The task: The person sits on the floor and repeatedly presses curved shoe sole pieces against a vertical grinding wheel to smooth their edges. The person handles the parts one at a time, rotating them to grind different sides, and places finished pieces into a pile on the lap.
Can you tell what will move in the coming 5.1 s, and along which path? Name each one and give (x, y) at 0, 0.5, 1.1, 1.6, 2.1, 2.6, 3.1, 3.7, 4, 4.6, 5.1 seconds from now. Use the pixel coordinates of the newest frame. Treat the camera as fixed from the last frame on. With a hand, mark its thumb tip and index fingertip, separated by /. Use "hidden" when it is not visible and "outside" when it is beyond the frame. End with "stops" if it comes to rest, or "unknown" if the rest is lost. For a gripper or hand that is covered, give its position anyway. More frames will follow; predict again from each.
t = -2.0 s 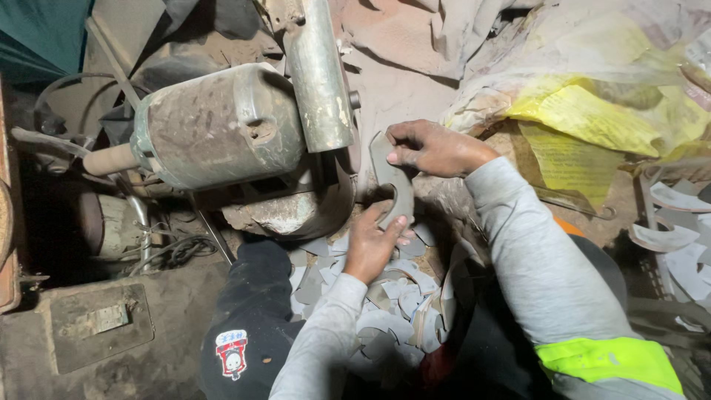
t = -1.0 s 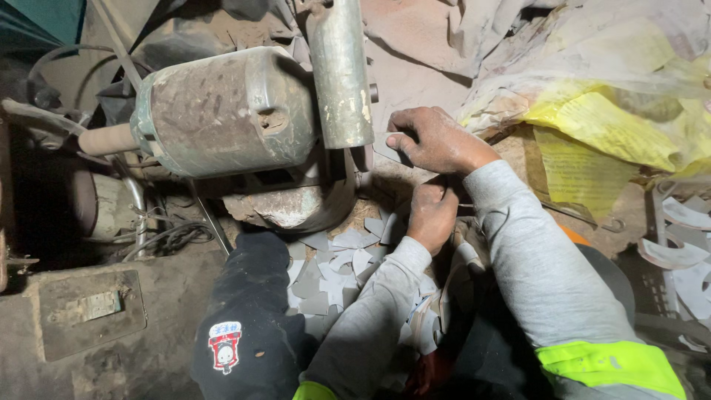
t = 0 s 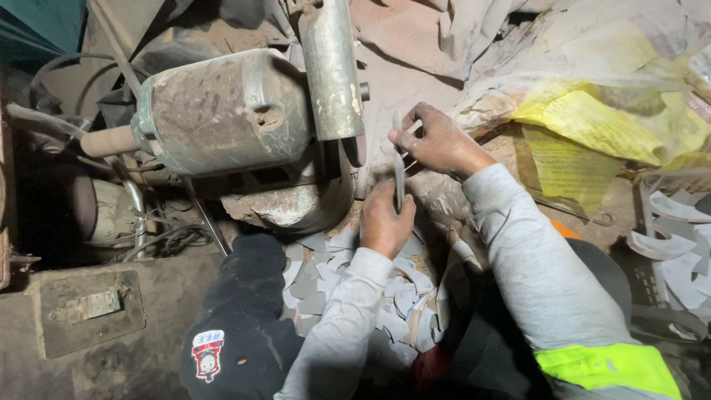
curved gray and white sole piece: (399, 167) (389, 156) (387, 158) (389, 185) (388, 173) (390, 176) (412, 179) (392, 194) (432, 186) (422, 177) (416, 181)
left hand: (410, 196)/(396, 180) (405, 176)/(418, 169) (407, 182)/(419, 176) (400, 222)/(399, 207) (410, 194)/(419, 183) (397, 208)/(388, 195) (415, 229)/(392, 198) (370, 210)/(390, 211) (406, 213)/(407, 198) (437, 185)/(450, 191) (432, 213)/(424, 215)
right hand: (391, 133)/(411, 124) (389, 129)/(396, 132) (386, 131)/(397, 130) (395, 172)/(391, 160) (381, 141)/(397, 145) (398, 164)/(404, 140) (413, 158)/(415, 157) (403, 194)/(392, 178) (399, 141)/(404, 135) (387, 129)/(393, 128) (405, 147)/(405, 135)

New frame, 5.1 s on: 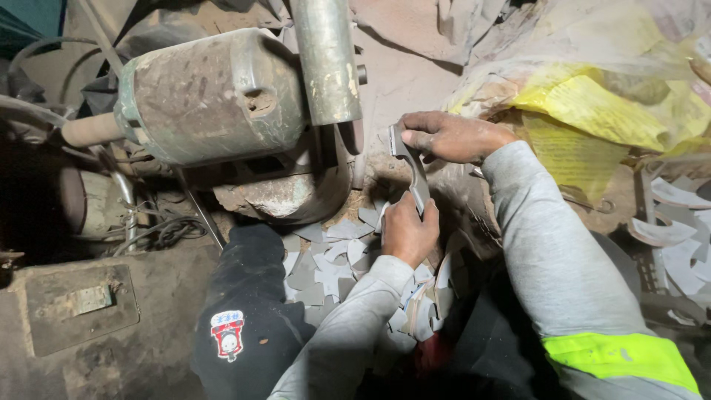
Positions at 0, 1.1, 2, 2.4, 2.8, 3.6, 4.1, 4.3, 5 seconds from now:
curved gray and white sole piece: (414, 169) (396, 176) (398, 167) (385, 136) (381, 130) (380, 124) (378, 128) (376, 123) (378, 120)
left hand: (430, 201)/(423, 204) (397, 209)/(391, 204) (438, 199)/(437, 202) (449, 131)/(460, 123) (453, 114)/(481, 102) (429, 171)/(432, 159) (406, 167)/(407, 172) (400, 161)/(404, 160) (428, 163)/(416, 181)
right hand: (403, 134)/(403, 122) (402, 158)/(389, 152) (391, 145)/(406, 150) (390, 130)/(400, 129) (386, 126)/(397, 126) (383, 122)/(400, 115) (380, 117)/(392, 113) (376, 106)/(389, 102) (379, 120)/(392, 116)

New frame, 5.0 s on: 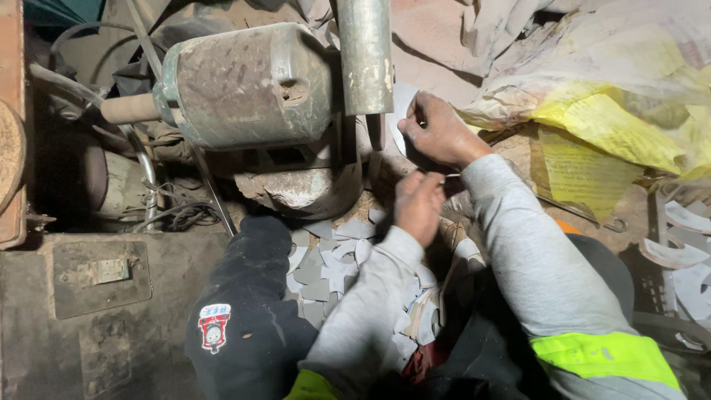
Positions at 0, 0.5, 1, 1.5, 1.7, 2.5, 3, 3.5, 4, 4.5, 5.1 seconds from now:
curved gray and white sole piece: (398, 122) (419, 150) (400, 140) (398, 130) (398, 126) (428, 158) (410, 147) (395, 131) (395, 129) (416, 159) (427, 188)
left hand: (443, 169)/(430, 185) (419, 190)/(414, 177) (432, 171)/(437, 175) (419, 153)/(426, 151) (419, 152)/(426, 149) (441, 202)/(444, 200) (420, 184)/(422, 183) (418, 158)/(429, 162) (425, 162)/(435, 168) (410, 201)/(410, 202) (390, 192)/(399, 205)
right hand: (399, 123)/(412, 120) (429, 127)/(421, 141) (398, 123)/(411, 126) (394, 103)/(408, 109) (394, 100)/(408, 105) (439, 149)/(436, 141) (424, 137)/(427, 130) (398, 110)/(416, 100) (396, 111)/(417, 85) (431, 158)/(425, 156) (419, 189)/(416, 171)

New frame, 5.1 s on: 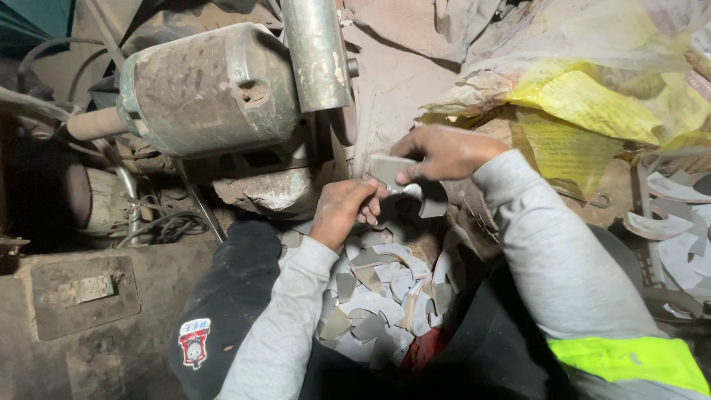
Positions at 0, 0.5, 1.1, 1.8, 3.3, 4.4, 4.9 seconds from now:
curved gray and white sole piece: (409, 180) (392, 150) (385, 141) (389, 173) (396, 151) (386, 197) (395, 210)
left hand: (372, 187)/(383, 199) (388, 189)/(395, 188) (371, 174)/(383, 174) (379, 216)/(378, 207) (390, 179)/(399, 175) (355, 214)/(392, 217) (360, 204)/(386, 230)
right hand: (401, 181)/(396, 164) (379, 126)/(381, 122) (372, 113)/(395, 114) (396, 165)/(396, 155) (379, 110)/(386, 104) (411, 142)/(411, 142) (395, 176)/(395, 164)

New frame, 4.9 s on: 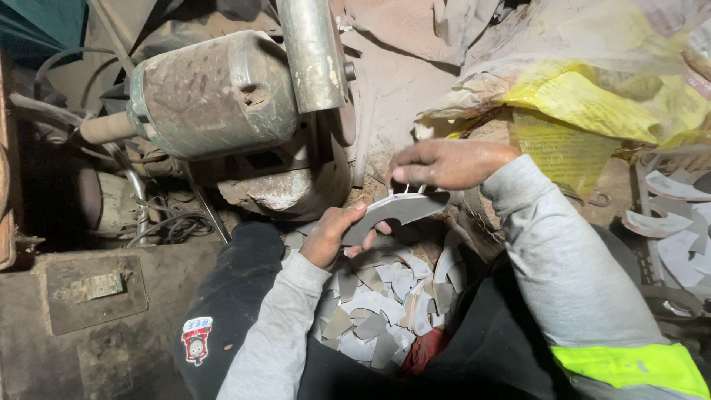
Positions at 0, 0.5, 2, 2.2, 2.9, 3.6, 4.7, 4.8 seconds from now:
curved gray and white sole piece: (394, 210) (386, 209) (372, 121) (369, 118) (371, 124) (368, 137) (384, 178) (382, 166)
left hand: (360, 204)/(386, 229) (346, 186)/(386, 230) (375, 171)/(368, 152) (374, 167)/(371, 154) (375, 171)/(371, 156) (375, 164)/(373, 150) (378, 213)/(360, 181) (383, 203)/(366, 170)
right hand: (394, 176)/(394, 165) (394, 197)/(392, 195) (376, 148)/(378, 124) (373, 145)/(376, 120) (375, 148)/(377, 124) (374, 141)/(376, 114) (396, 195)/(384, 173) (390, 183)/(385, 160)

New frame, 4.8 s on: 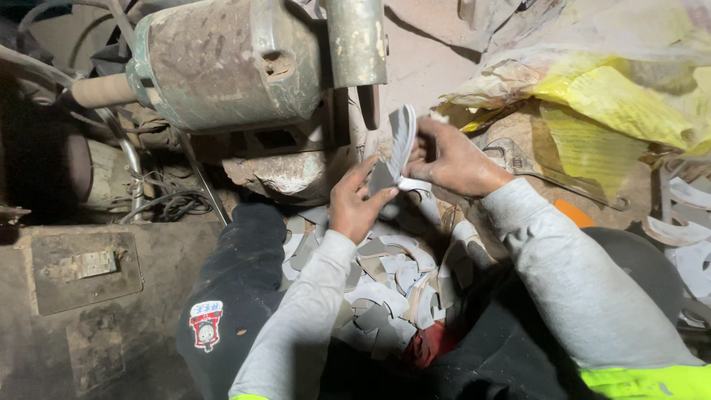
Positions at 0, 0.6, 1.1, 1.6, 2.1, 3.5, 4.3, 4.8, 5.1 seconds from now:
curved gray and white sole piece: (397, 153) (392, 151) (388, 138) (399, 168) (387, 139) (400, 114) (402, 114) (389, 122) (400, 132)
left hand: (395, 192)/(378, 156) (397, 198)/(380, 163) (397, 193)/(389, 157) (373, 197)/(365, 160) (400, 193)/(392, 158) (401, 164)/(392, 134) (399, 167)/(392, 138) (395, 161)/(398, 140) (400, 174)/(387, 147)
right hand: (405, 171)/(401, 147) (397, 172)/(400, 145) (393, 159)/(397, 120) (411, 183)/(397, 157) (394, 154)/(394, 120) (402, 129)/(413, 112) (403, 128)/(404, 108) (394, 124)/(399, 104) (401, 142)/(406, 122)

